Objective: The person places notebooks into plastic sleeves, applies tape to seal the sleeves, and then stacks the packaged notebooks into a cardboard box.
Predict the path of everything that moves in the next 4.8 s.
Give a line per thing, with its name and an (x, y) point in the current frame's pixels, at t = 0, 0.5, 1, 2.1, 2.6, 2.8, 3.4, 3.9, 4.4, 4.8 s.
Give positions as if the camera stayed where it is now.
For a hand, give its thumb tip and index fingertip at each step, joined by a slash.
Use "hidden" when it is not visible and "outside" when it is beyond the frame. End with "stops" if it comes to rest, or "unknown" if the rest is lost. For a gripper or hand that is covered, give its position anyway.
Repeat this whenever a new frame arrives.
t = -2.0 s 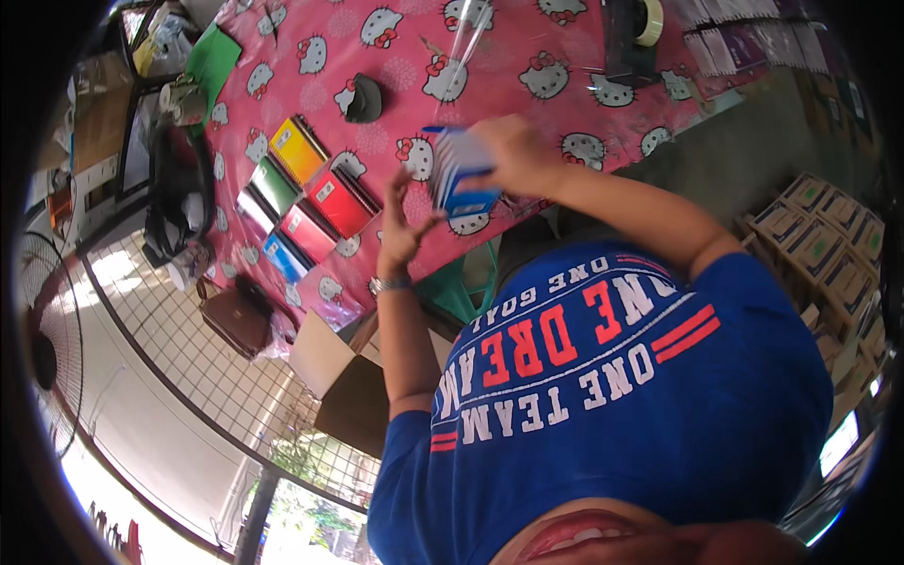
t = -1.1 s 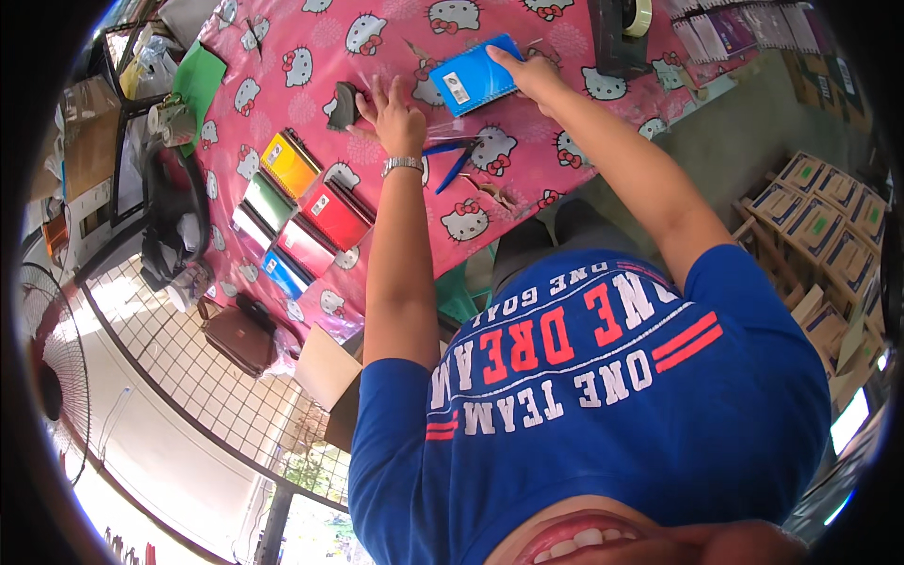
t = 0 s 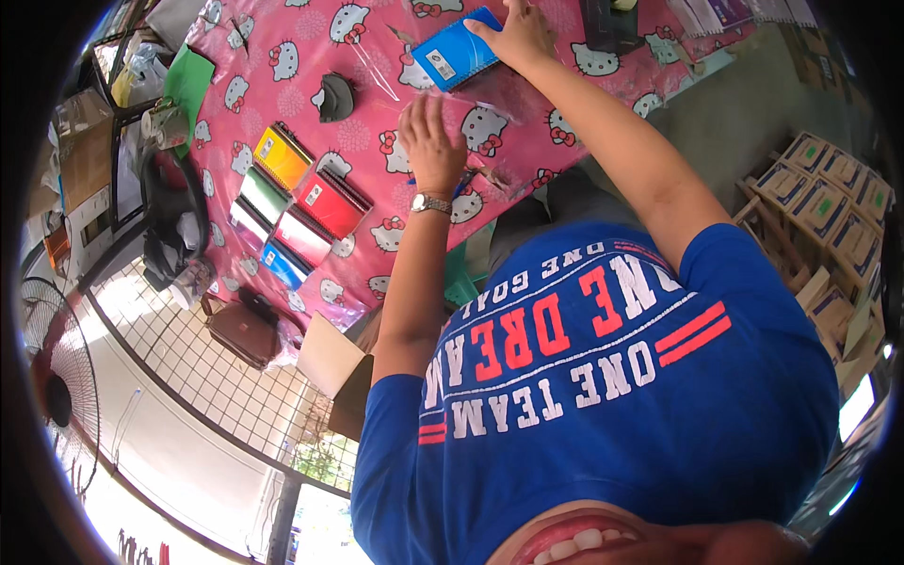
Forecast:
clear plastic sleeve: (445, 78) (446, 69) (456, 55) (460, 65) (452, 56) (468, 41) (456, 50) (458, 38) (459, 39) (458, 49)
blue-handled pliers: (463, 179) (463, 179) (463, 179) (426, 142) (453, 152) stops
left hand: (457, 126)/(440, 97) (456, 102)/(454, 82) (446, 94)/(443, 79) (437, 136)/(420, 122) (381, 104)/(350, 84) (453, 115)/(427, 73) (410, 75)/(420, 79) (439, 75)/(431, 81) (436, 74)/(424, 73) (457, 86)/(419, 64)
right hand: (474, 22)/(514, 0) (503, 16)/(502, 34) (495, 36)/(503, 47) (467, 118)/(469, 119) (468, 110)/(462, 105) (446, 90)/(435, 81) (477, 48)/(478, 40) (487, 25)/(495, 25) (485, 30)/(497, 22) (427, 37)/(442, 30)

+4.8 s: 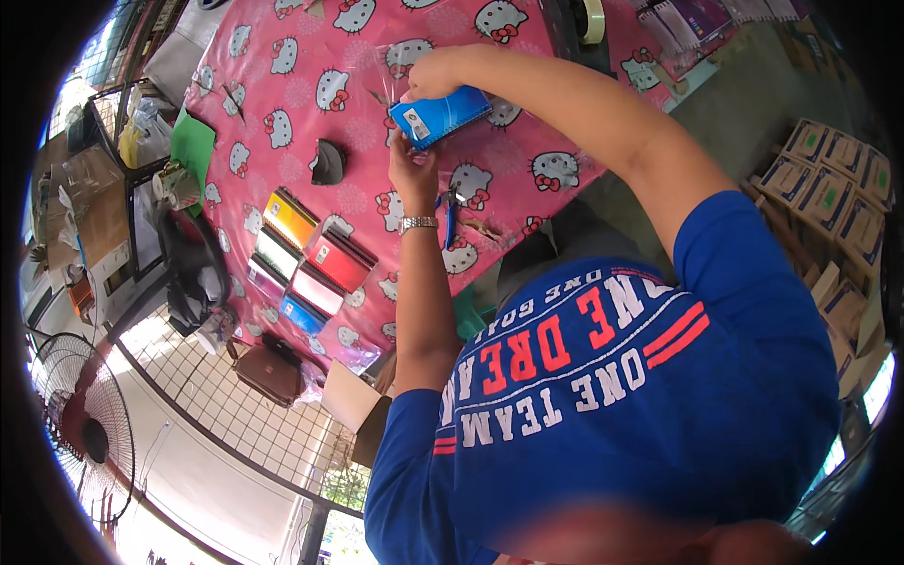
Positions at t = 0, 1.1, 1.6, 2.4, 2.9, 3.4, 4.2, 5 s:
clear plastic sleeve: (436, 109) (435, 109) (422, 105) (427, 85) (419, 85) (435, 92) (439, 103) (441, 102)
left hand: (442, 145)/(403, 127) (490, 149)/(457, 113) (483, 160)/(448, 121) (430, 99)/(418, 77) (383, 133)/(378, 120) (438, 109)/(434, 95) (442, 110)/(435, 101) (436, 129)/(431, 123)
right hand: (405, 102)/(420, 89) (447, 110)/(442, 95) (411, 86)/(418, 80) (442, 93)/(429, 77) (446, 104)/(429, 85) (473, 85)/(469, 67) (446, 120)/(443, 116) (469, 181)/(440, 129)

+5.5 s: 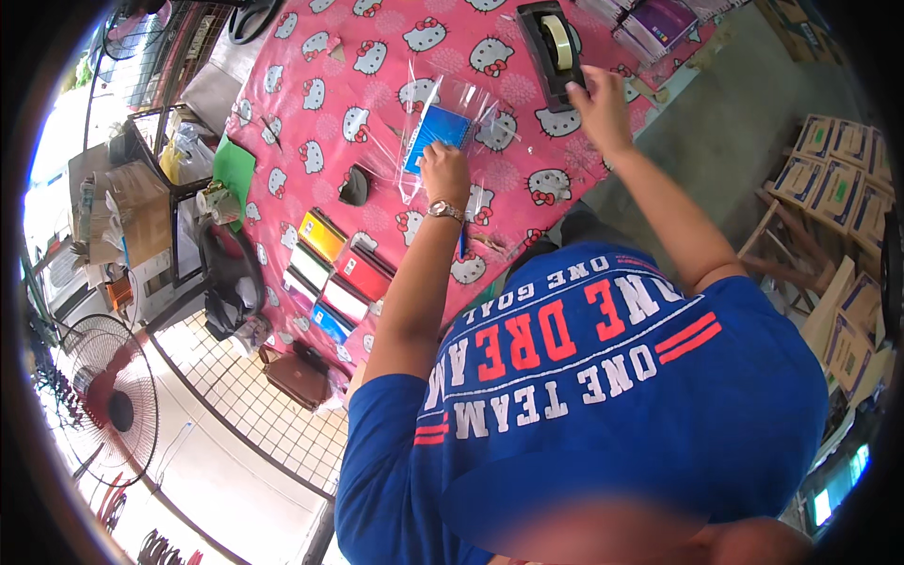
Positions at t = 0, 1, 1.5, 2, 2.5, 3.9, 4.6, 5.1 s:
stack of spiral notebooks with blue top cover: (438, 140) (436, 143) (437, 147) (438, 145) (437, 152) (420, 175) stops
clear plastic sleeve: (441, 136) (438, 139) (440, 147) (438, 151) (438, 156) (420, 175) stops
left hand: (449, 157)/(446, 158) (450, 165)/(446, 157) (456, 168)/(449, 150) (420, 186)/(426, 187) (460, 169)/(425, 153) (399, 179)/(401, 160) (417, 194)/(405, 184) (407, 184)/(396, 182)
right hand: (553, 95)/(562, 83) (491, 137)/(495, 140) (460, 140)/(450, 125) (439, 134)/(418, 116) (426, 147)/(422, 130) (416, 163)/(409, 156) (423, 184)/(425, 172) (572, 82)/(579, 84)

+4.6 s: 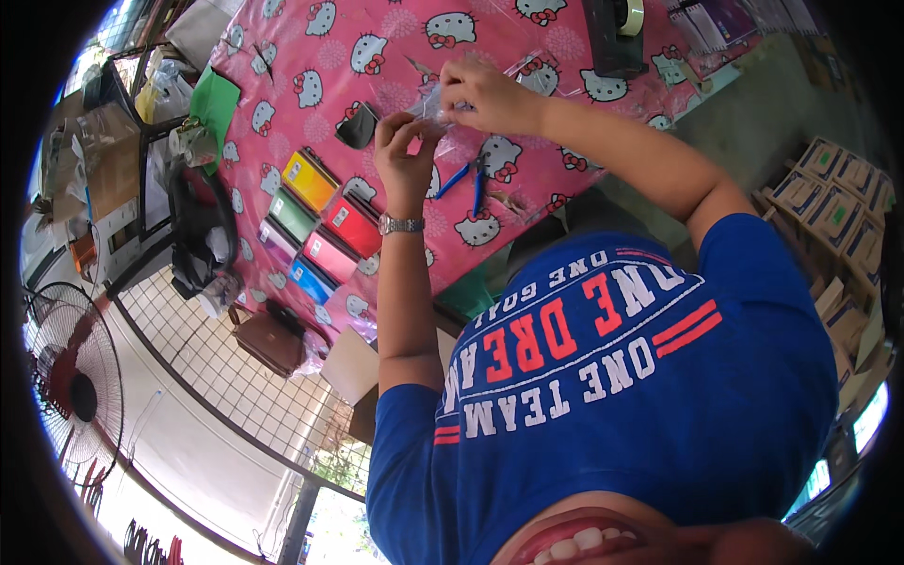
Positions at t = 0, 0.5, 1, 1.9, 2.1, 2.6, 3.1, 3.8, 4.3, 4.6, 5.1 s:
stack of spiral notebooks with blue top cover: (439, 110) (442, 109) (440, 108) (424, 119) (453, 112) (455, 121) (454, 113) (446, 122) (447, 108) (445, 112) (456, 112)
clear plastic sleeve: (439, 110) (442, 109) (440, 108) (415, 122) (453, 106) (455, 116) (454, 106) (446, 118) (447, 108) (445, 112) (456, 112)
left hand: (439, 133)/(428, 120) (427, 121)/(414, 117) (431, 117)/(421, 100) (448, 155)/(437, 136) (456, 139)/(422, 98) (414, 130)/(420, 100) (440, 114)/(436, 100) (442, 148)/(441, 126) (435, 126)/(427, 118) (430, 125)/(418, 106) (428, 113)/(428, 104)
right hand: (451, 123)/(456, 109) (631, 49)/(635, 53) (530, 86)/(534, 91) (472, 123)/(415, 83) (488, 122)/(453, 73) (479, 98)/(456, 81) (463, 104)/(448, 93) (471, 136)/(469, 123) (607, 46)/(612, 45) (637, 87)/(635, 89) (440, 113)/(440, 78)

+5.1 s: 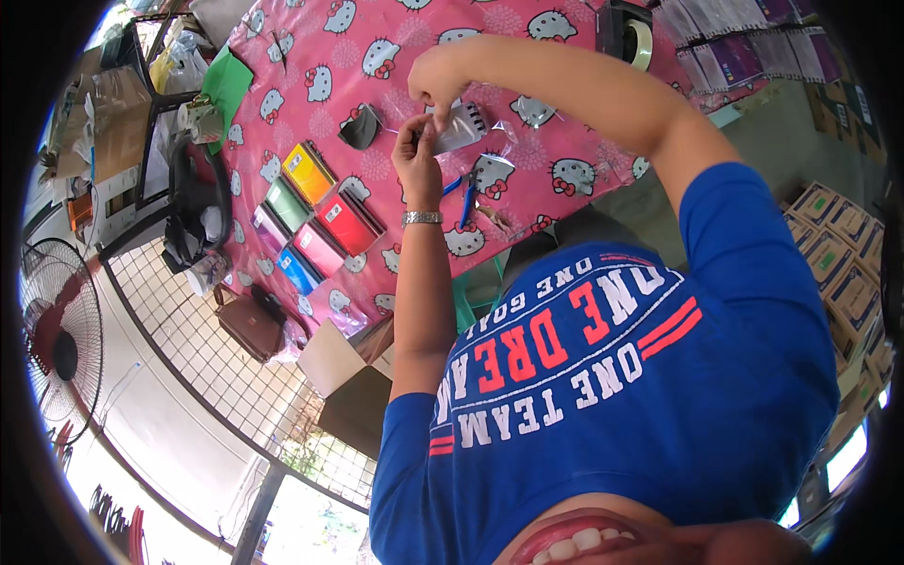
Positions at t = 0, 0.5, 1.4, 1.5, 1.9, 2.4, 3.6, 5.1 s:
stack of spiral notebooks with blue top cover: (455, 127) (448, 110) hidden hidden hidden hidden hidden hidden
clear plastic sleeve: (455, 127) (448, 110) hidden hidden hidden hidden hidden hidden
purple spiral notebook: hidden (269, 225) (269, 225) (269, 225) (269, 225) hidden (312, 275) (337, 277)
green spiral notebook: (287, 203) (287, 203) (287, 203) (287, 203) (287, 203) (266, 202) (339, 267) (340, 256)
yellow spiral notebook: (308, 172) (308, 172) (308, 172) (308, 172) (308, 172) (308, 172) (274, 239) (334, 284)
red spiral notebook: (347, 223) (347, 223) (347, 223) (347, 223) (347, 223) (347, 223) (347, 223) (368, 273)
left hand: (428, 125)/(429, 116) (416, 109)/(402, 98) (371, 205)/(362, 200) (331, 209)/(325, 206) (277, 239)/(270, 243) (257, 246)/(263, 235) (315, 286)/(321, 266) (358, 289)/(355, 274)
right hand: (440, 126)/(445, 93) (475, 133)/(468, 86) (544, 44)/(558, 11) (429, 116)/(415, 97) (282, 183)/(282, 165) (260, 254)/(259, 258) (268, 231)/(257, 212) (317, 231)/(310, 205)

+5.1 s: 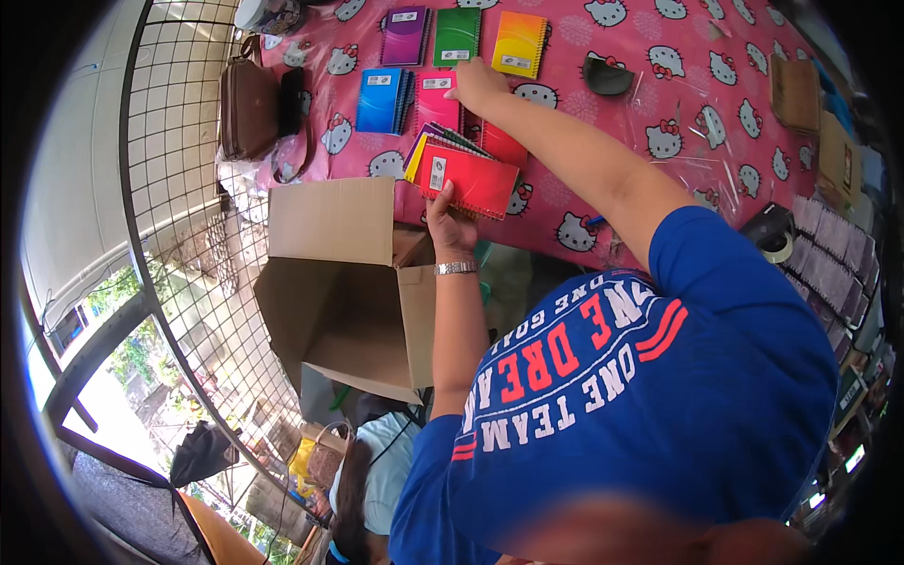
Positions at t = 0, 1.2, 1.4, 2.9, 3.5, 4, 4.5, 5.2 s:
purple spiral notebook: (415, 150) (597, 122) (634, 121) hidden hidden hidden hidden hidden
yellow spiral notebook: (421, 155) (608, 134) (646, 135) hidden hidden hidden hidden hidden
red spiral notebook: (468, 179) (612, 226) (639, 237) hidden hidden hidden hidden hidden
pink spiral notebook: (438, 102) (551, 215) (648, 243) hidden hidden hidden hidden hidden
blue spiral notebook: (381, 100) (529, 163) (647, 187) (701, 196) (684, 177) (696, 184) (683, 183) (676, 179)
left hand: (445, 184)/(446, 166) (465, 162)/(494, 140) (634, 190)/(632, 160) (624, 232)/(641, 219) (626, 227)/(635, 221) (663, 187)/(669, 179) (646, 140)/(640, 133) (660, 227)/(687, 199)
right hand: (444, 93)/(463, 66) (511, 134)/(514, 81) (643, 207)/(675, 146) (719, 200)/(702, 209) (703, 180)/(695, 197) (691, 205)/(705, 192) (693, 193)/(694, 191) (688, 161)/(683, 153)

